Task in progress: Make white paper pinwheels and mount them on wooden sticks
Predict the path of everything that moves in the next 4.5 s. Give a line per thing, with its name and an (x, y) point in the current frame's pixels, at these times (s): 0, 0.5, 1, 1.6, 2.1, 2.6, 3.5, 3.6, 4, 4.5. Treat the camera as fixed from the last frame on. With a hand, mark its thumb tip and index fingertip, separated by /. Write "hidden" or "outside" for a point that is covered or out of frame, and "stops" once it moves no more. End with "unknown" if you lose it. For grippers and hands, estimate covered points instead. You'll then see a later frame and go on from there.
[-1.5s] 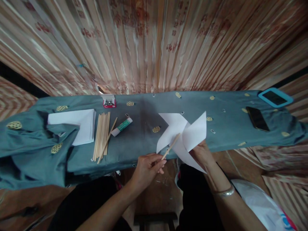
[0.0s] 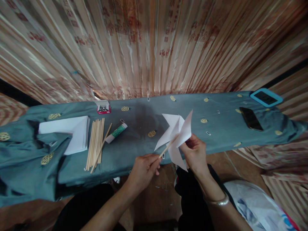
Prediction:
white paper pinwheel on a wooden stick: (178, 135) (177, 139) (177, 138) (176, 136) (166, 124) (169, 125) (164, 121) (163, 121) (169, 125) (163, 122)
left hand: (161, 158)/(161, 170) (156, 155)/(157, 157) (156, 155)/(157, 156) (155, 153)/(157, 160) (158, 149)/(161, 153) (155, 152)/(159, 155) (160, 151)/(157, 147) (160, 151)/(157, 148) (161, 153)/(158, 151) (158, 152)/(155, 148)
right hand: (175, 141)/(178, 141) (177, 139)/(180, 142) (177, 138)/(179, 142) (174, 138)/(177, 140) (186, 128)/(184, 124) (188, 127)/(185, 124) (167, 143)/(166, 132) (174, 135)/(171, 135) (183, 126)/(181, 122) (168, 140)/(166, 144)

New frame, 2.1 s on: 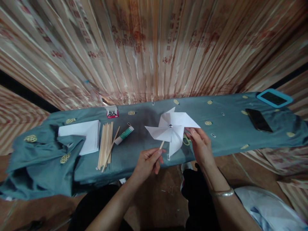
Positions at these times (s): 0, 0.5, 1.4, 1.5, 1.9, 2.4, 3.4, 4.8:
left hand: (164, 150)/(167, 154) (161, 152)/(164, 155) (165, 152)/(163, 148) (165, 151)/(162, 149) (166, 154)/(164, 151) (163, 152)/(161, 149) (164, 154)/(162, 151) (164, 154)/(163, 152)
right hand: (189, 129)/(187, 126) (191, 129)/(188, 126) (172, 144)/(171, 134) (178, 137)/(175, 136) (187, 128)/(185, 124) (173, 141)/(171, 145) (182, 133)/(182, 134) (188, 132)/(188, 130)

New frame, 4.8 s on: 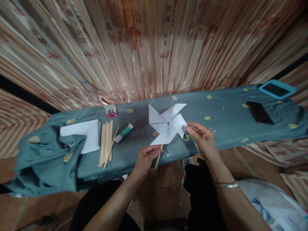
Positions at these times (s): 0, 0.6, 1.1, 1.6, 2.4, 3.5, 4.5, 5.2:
white paper pinwheel on a wooden stick: (168, 124) (165, 123) (166, 123) (167, 122) (169, 124) (168, 125) (161, 118) (183, 88)
left hand: (162, 150)/(161, 148) (162, 149)/(160, 147) (163, 149)/(162, 147) (162, 149)/(160, 146) (163, 150)/(162, 148) (164, 152)/(162, 148) (161, 145)/(159, 142) (160, 142)/(159, 137)
right hand: (185, 128)/(186, 125) (176, 135)/(177, 140) (166, 144)/(169, 149) (180, 133)/(178, 141) (183, 130)/(181, 130) (176, 135)/(176, 139) (157, 155)/(158, 156) (184, 128)/(184, 130)

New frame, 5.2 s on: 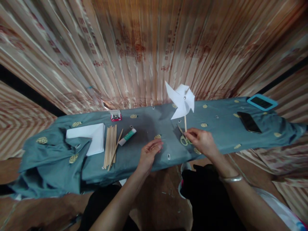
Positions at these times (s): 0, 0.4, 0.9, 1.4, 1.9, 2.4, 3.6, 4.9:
white paper pinwheel on a wooden stick: (184, 99) (213, 99) (212, 103) (211, 106) stops
square sheet of white paper: (93, 137) (93, 137) (93, 137) (93, 137) (93, 137) (93, 137) (91, 139) (158, 127)
left hand: (163, 145)/(162, 141) (162, 148)/(161, 145) (157, 150)/(156, 149) (157, 157)/(156, 154) (164, 169)/(164, 168) (164, 169)/(167, 171) (179, 196)/(179, 193) (156, 154)/(158, 153)
right hand: (184, 133)/(184, 135) (219, 122)/(222, 124) unknown

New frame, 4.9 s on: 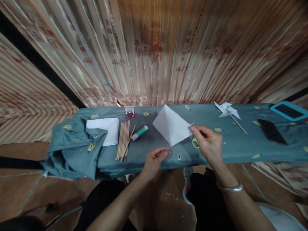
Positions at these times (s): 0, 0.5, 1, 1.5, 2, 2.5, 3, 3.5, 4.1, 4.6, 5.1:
square sheet of white paper: (172, 125) (164, 141) (162, 146) (164, 145) (159, 144) stops
left hand: (168, 151)/(169, 150) (167, 156)/(173, 152) (168, 159)/(170, 161) (162, 151)/(164, 154) (168, 166)/(171, 151) (166, 168)/(166, 151) (166, 168)/(165, 152) (166, 169)/(164, 152) (166, 170)/(163, 152) (166, 170)/(164, 152) (162, 169)/(163, 153)
right hand: (190, 128)/(188, 130) (170, 160)/(170, 163) (172, 154)/(168, 159) (171, 150)/(169, 151) (167, 139)/(164, 140) (164, 137)/(162, 138) (163, 137)/(162, 138) (163, 138)/(162, 137) (162, 138)/(161, 137) (165, 148)/(169, 136) (181, 145)/(182, 134)

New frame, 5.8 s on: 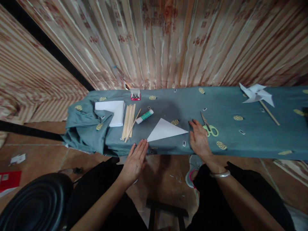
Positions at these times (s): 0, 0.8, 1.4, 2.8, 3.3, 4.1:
square sheet of white paper: (165, 130) (171, 124) (173, 122) (178, 127) (177, 128) (187, 124)
left hand: (143, 159)/(149, 144) (153, 154)/(156, 141) (174, 126)/(173, 129) (174, 127)/(175, 130) (170, 127)/(174, 128) (177, 136)/(189, 125)
right hand: (191, 131)/(189, 122) (188, 129)/(189, 126) (180, 132)/(178, 129) (197, 118)/(189, 119) (191, 122)/(188, 123) (191, 124)/(192, 113)

